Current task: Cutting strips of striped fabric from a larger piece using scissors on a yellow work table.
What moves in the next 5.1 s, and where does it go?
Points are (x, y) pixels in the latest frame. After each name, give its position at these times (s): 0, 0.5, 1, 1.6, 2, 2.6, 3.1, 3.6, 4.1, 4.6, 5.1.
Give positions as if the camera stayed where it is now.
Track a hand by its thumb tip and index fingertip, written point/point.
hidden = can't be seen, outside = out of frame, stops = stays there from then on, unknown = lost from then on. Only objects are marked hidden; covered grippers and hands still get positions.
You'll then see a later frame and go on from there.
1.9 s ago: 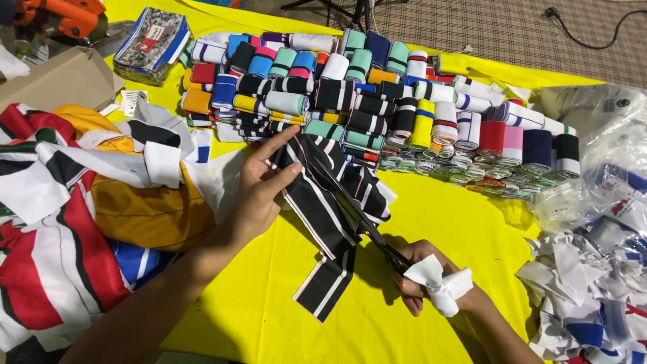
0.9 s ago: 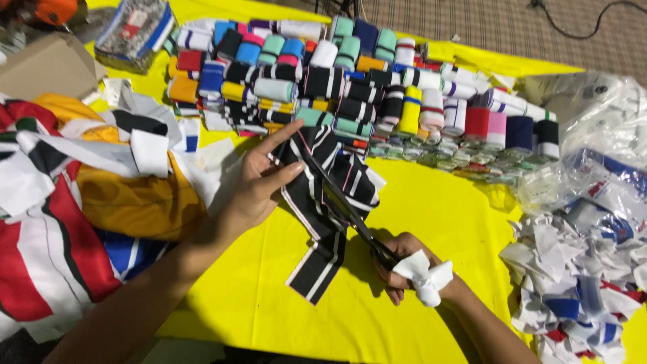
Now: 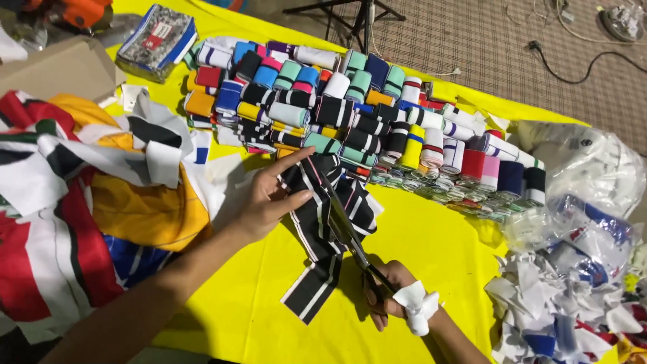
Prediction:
large black scissors with cloth-wrapped handle: (360, 254) (358, 254) (357, 260) (354, 253) (354, 253) (357, 253) (353, 256) (359, 251) (350, 251) (348, 261) (349, 255)
left hand: (306, 195)/(312, 152) (311, 195)/(314, 163) (313, 203)/(313, 157) (309, 194)/(304, 143) (315, 209)/(314, 150) (312, 200)/(306, 140) (309, 194)/(306, 151) (309, 182)/(306, 148) (295, 164)/(301, 145) (297, 170)/(304, 147) (310, 190)/(305, 145)
right hand: (383, 309)/(373, 304) (369, 304)/(373, 302) (374, 314)/(370, 309) (378, 312)/(369, 308) (376, 310)/(370, 306) (381, 311)/(371, 305) (372, 314)/(368, 309) (382, 307)/(370, 302) (363, 303)/(372, 307) (379, 308)/(365, 312) (371, 308)/(361, 309)

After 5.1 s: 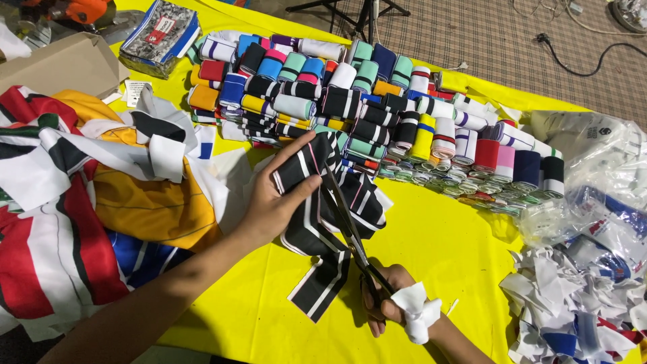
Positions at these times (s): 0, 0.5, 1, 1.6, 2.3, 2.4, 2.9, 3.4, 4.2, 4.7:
left hand: (318, 182)/(312, 136) (322, 191)/(321, 146) (314, 183)/(299, 146) (323, 191)/(317, 153) (330, 204)/(313, 151) (329, 205)/(314, 151) (333, 211)/(318, 154) (333, 213)/(316, 154) stops
right hand: (384, 306)/(372, 308) (383, 306)/(371, 305) (382, 309)/(372, 307) (381, 308)/(373, 308) (372, 310)/(375, 309) (373, 311)/(377, 308) (378, 307)/(378, 307) (379, 310)/(378, 307) (376, 312)/(380, 310) (365, 306)/(377, 308)

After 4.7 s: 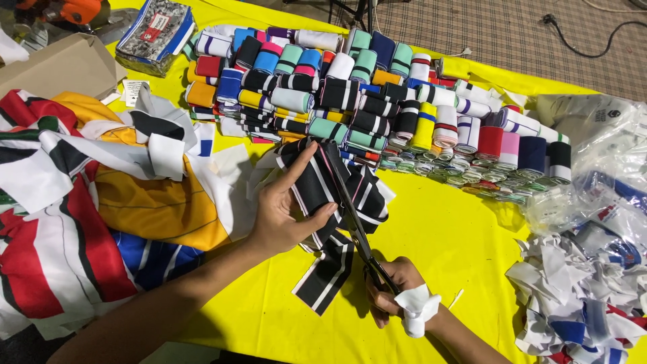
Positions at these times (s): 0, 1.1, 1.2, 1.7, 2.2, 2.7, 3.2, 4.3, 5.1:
large black scissors with cloth-wrapped handle: (363, 246) (392, 230) (391, 229) (388, 231) (388, 230) (390, 228) (390, 229) (367, 240) (365, 240)
black fabric with white stripes: (331, 201) (371, 194) (371, 193) (367, 193) (368, 192) (369, 191) (368, 193) (341, 200) (338, 200)
left hand: (335, 209)/(314, 147) (392, 189)/(404, 118) (392, 191)/(402, 121) (388, 191)/(396, 119) (389, 194)/(399, 118) (388, 195)/(398, 116) (389, 196)/(398, 117) (341, 188)/(337, 138) (342, 196)/(330, 135)
right hand: (368, 298)/(381, 300) (384, 282)/(377, 283) (379, 271)/(377, 280) (371, 284)/(378, 291) (379, 286)/(384, 297) (377, 277)/(382, 289) (378, 276)/(383, 293) (376, 301)/(378, 302) (378, 301)/(375, 298)

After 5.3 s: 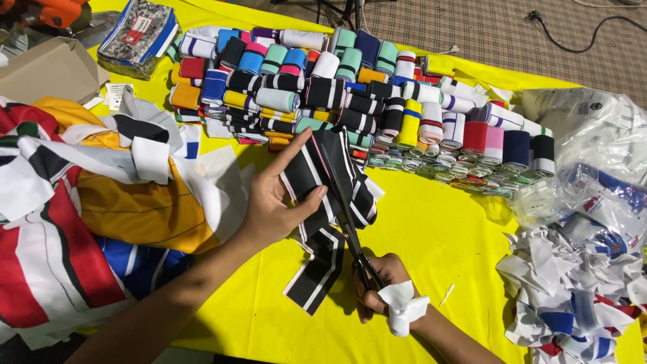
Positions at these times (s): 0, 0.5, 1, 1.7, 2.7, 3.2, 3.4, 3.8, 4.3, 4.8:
right hand: (366, 300)/(364, 297) (357, 295)/(366, 294) (347, 286)/(366, 297) (350, 288)/(361, 293) (349, 282)/(361, 291) (348, 282)/(368, 294) (347, 280)/(363, 293) (349, 281)/(364, 292) (348, 289)/(364, 294) (361, 300)/(364, 296)

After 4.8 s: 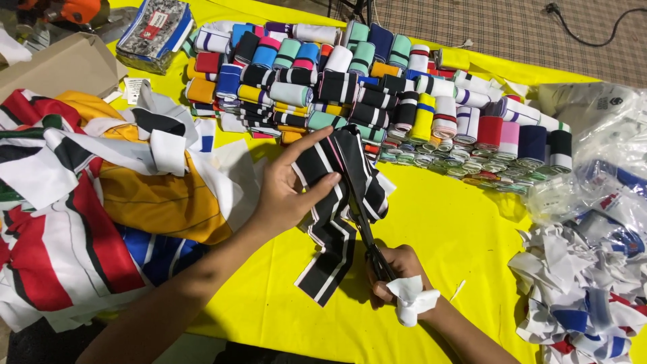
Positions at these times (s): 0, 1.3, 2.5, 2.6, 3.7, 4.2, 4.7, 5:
left hand: (336, 177)/(329, 130) (338, 187)/(327, 126) (338, 185)/(328, 120) (338, 184)/(327, 121) (332, 171)/(315, 114) (338, 181)/(326, 121) (339, 182)/(329, 125) (339, 185)/(329, 126)
right hand: (373, 290)/(374, 287) (374, 291)/(374, 285) (360, 274)/(377, 280) (363, 275)/(380, 278) (365, 281)/(380, 282) (377, 284)/(380, 279) (363, 284)/(378, 282) (365, 283)/(377, 282)

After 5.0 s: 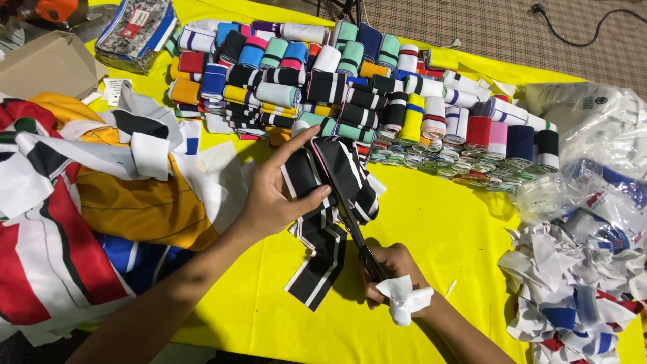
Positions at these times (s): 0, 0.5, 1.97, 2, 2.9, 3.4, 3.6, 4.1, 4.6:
left hand: (327, 189)/(316, 129) (338, 178)/(331, 120) (332, 198)/(320, 127) (332, 198)/(320, 127) (333, 197)/(319, 125) (313, 169)/(309, 123) (320, 178)/(311, 122) (327, 187)/(307, 122) (328, 191)/(319, 134)
right hand: (356, 287)/(368, 286) (361, 285)/(370, 284) (371, 291)/(373, 289) (372, 292)/(373, 289) (359, 282)/(374, 287) (356, 277)/(374, 285) (369, 287)/(373, 285) (374, 287)/(369, 285) (368, 287)/(368, 288)

